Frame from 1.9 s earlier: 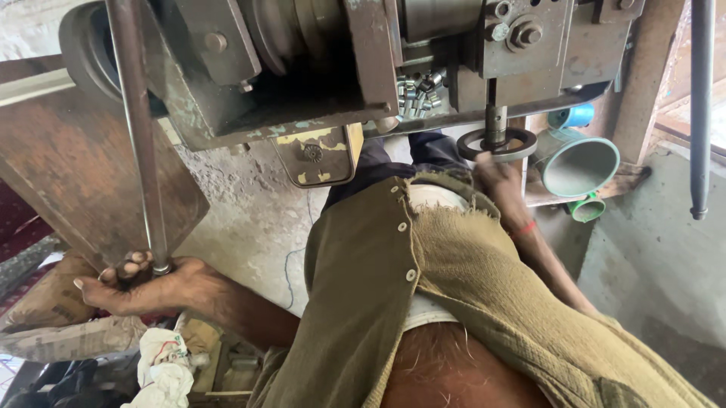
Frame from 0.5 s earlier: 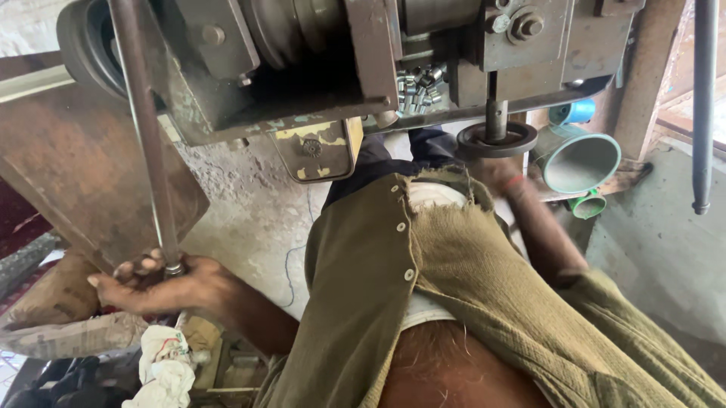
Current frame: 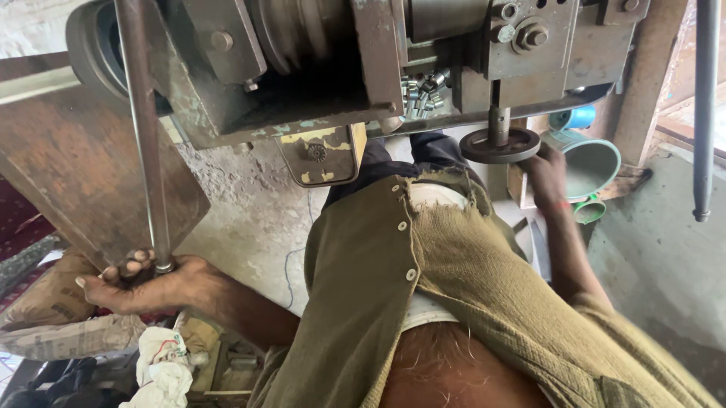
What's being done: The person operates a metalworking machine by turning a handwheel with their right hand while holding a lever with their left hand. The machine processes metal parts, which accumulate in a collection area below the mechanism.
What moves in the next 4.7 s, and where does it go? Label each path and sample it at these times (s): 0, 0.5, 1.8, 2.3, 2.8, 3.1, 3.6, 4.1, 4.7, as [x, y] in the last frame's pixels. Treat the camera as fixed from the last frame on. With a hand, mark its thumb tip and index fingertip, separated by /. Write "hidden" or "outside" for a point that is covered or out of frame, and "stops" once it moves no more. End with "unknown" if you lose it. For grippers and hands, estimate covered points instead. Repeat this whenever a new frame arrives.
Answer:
left hand: [76, 285]/[109, 278] [80, 282]/[113, 276] [98, 289]/[125, 280] [74, 286]/[108, 278] [77, 284]/[109, 278] [74, 291]/[108, 282] [75, 288]/[108, 277] [87, 293]/[107, 273] [77, 286]/[112, 279]
right hand: [509, 159]/[504, 145] [562, 138]/[517, 139] [501, 155]/[491, 145] [487, 144]/[487, 136] [560, 133]/[511, 137] [565, 130]/[514, 144] [518, 154]/[514, 153] [487, 154]/[485, 143] [506, 151]/[493, 159]

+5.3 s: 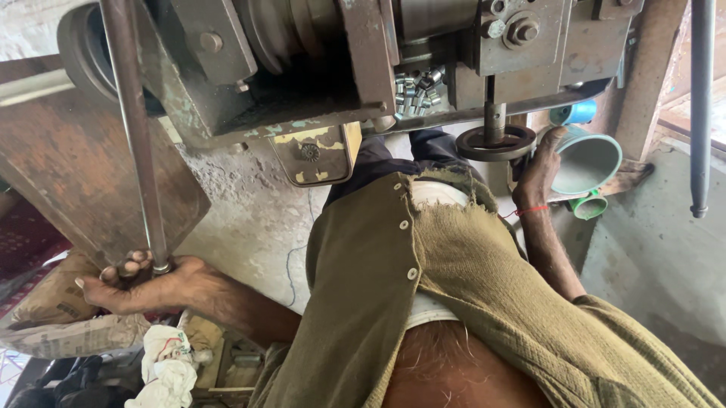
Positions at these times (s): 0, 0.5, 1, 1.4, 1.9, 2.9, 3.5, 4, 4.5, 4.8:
left hand: [78, 287]/[112, 278] [78, 290]/[112, 278] [92, 281]/[122, 274] [75, 282]/[107, 277] [76, 287]/[113, 279] [80, 284]/[109, 273] [79, 286]/[112, 280] [80, 287]/[113, 282] [81, 287]/[113, 282] [84, 292]/[117, 283]
right hand: [567, 132]/[515, 137] [458, 150]/[459, 152] [494, 150]/[482, 142] [505, 161]/[499, 149] [555, 135]/[514, 137] [517, 171]/[503, 171] [482, 166]/[478, 152] [545, 140]/[506, 145] [568, 128]/[517, 133] [466, 154]/[461, 166]

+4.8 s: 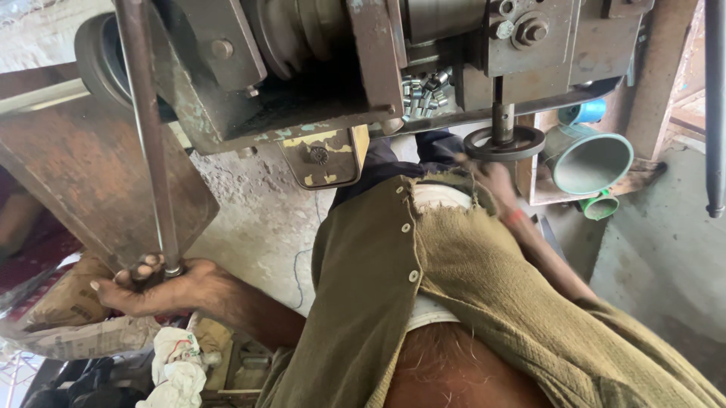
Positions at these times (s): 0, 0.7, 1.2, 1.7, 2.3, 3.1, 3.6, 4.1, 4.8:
left hand: [92, 291]/[124, 282] [103, 287]/[131, 276] [83, 286]/[115, 281] [91, 282]/[120, 276] [91, 284]/[121, 275] [84, 281]/[115, 274] [87, 283]/[119, 275] [93, 281]/[121, 275] [91, 279]/[112, 268]
right hand: [471, 153]/[466, 165] [499, 147]/[497, 146] [465, 157]/[465, 146] [578, 129]/[529, 129] [459, 148]/[462, 155] [467, 156]/[464, 151] [511, 142]/[498, 152] [577, 124]/[526, 131] [491, 167]/[483, 168]

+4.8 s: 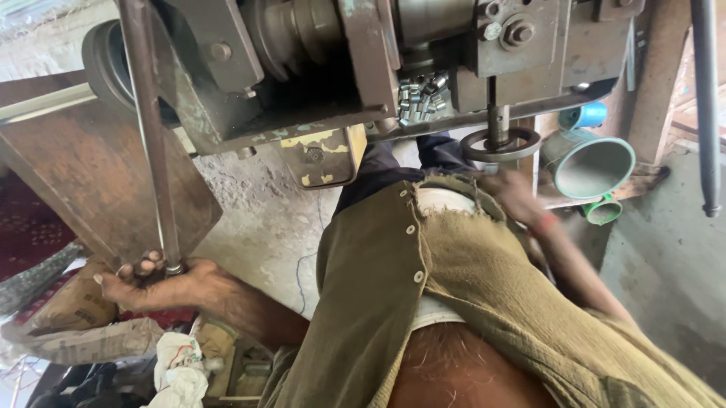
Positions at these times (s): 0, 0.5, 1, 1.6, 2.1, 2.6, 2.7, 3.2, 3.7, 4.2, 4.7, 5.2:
round metal handwheel: [500, 144] [481, 151] [467, 196] stops
long steel lever: [152, 134] [164, 149] [188, 150] [218, 181] [228, 185] [237, 184] [240, 181] [250, 178] [253, 177] [248, 175] [239, 163] [237, 161]
left hand: [96, 282]/[117, 272] [122, 282]/[143, 275] [222, 220]/[222, 208] [239, 219]/[246, 217] [246, 222]/[256, 223] [256, 224]/[265, 224] [259, 222]/[267, 222] [272, 220]/[277, 218] [275, 220]/[280, 216] [271, 224]/[277, 220] stops
right hand: [488, 173]/[481, 174] [466, 159]/[462, 157] [518, 107]/[549, 85] [509, 27]/outside [527, 25]/outside unknown

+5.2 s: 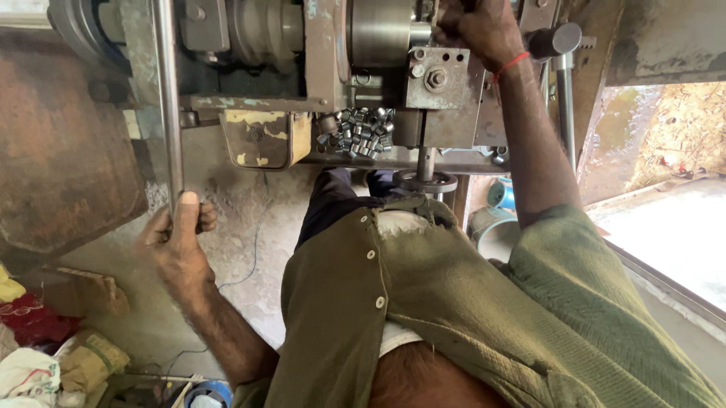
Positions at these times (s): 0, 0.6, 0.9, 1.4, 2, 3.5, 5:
round metal handwheel: [424, 181] [424, 181] [424, 181] [424, 181] [424, 181] [424, 181] [450, 85]
long steel lever: [170, 113] [174, 124] [171, 134] [135, 126] [98, 99] [99, 80] [95, 53]
left hand: [186, 196]/[195, 199] [189, 194]/[198, 197] [187, 196]/[196, 200] [165, 216]/[177, 222] [149, 214]/[160, 214] outside/[28, 203] outside
right hand: [447, 16]/[442, 15] [452, 21]/[453, 26] [466, 39]/[469, 42] [413, 33]/[415, 38] [408, 18]/[412, 24] [443, 209]/[446, 205] [408, 188]/[403, 183]

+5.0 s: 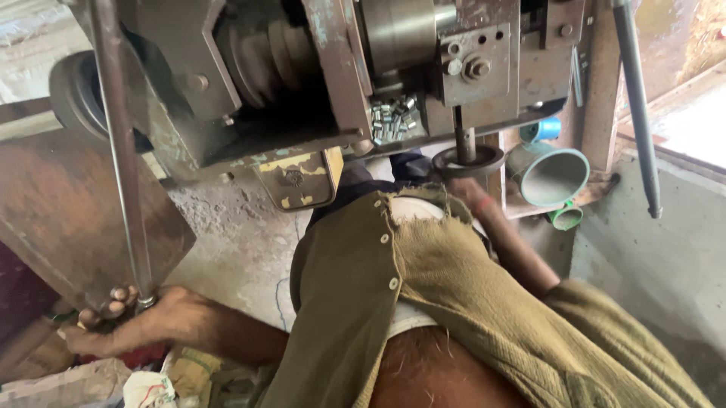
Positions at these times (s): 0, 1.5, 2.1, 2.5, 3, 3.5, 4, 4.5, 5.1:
long steel lever: [123, 150] [125, 168] [123, 174] [131, 189] [135, 192] [118, 172] stops
left hand: [63, 336]/[88, 314] [67, 332]/[89, 315] [66, 339]/[94, 321] [70, 332]/[97, 313] [84, 335]/[104, 317] [58, 339]/[85, 319] [59, 333]/[79, 316] [61, 334]/[87, 316] [61, 333]/[80, 313]
right hand: [445, 175]/[439, 168] [530, 158]/[495, 173] [530, 152]/[502, 179] [442, 169]/[440, 171] [453, 175]/[450, 170] [468, 186]/[458, 175] [493, 161]/[472, 169] [524, 150]/[485, 155] [456, 170]/[452, 169]

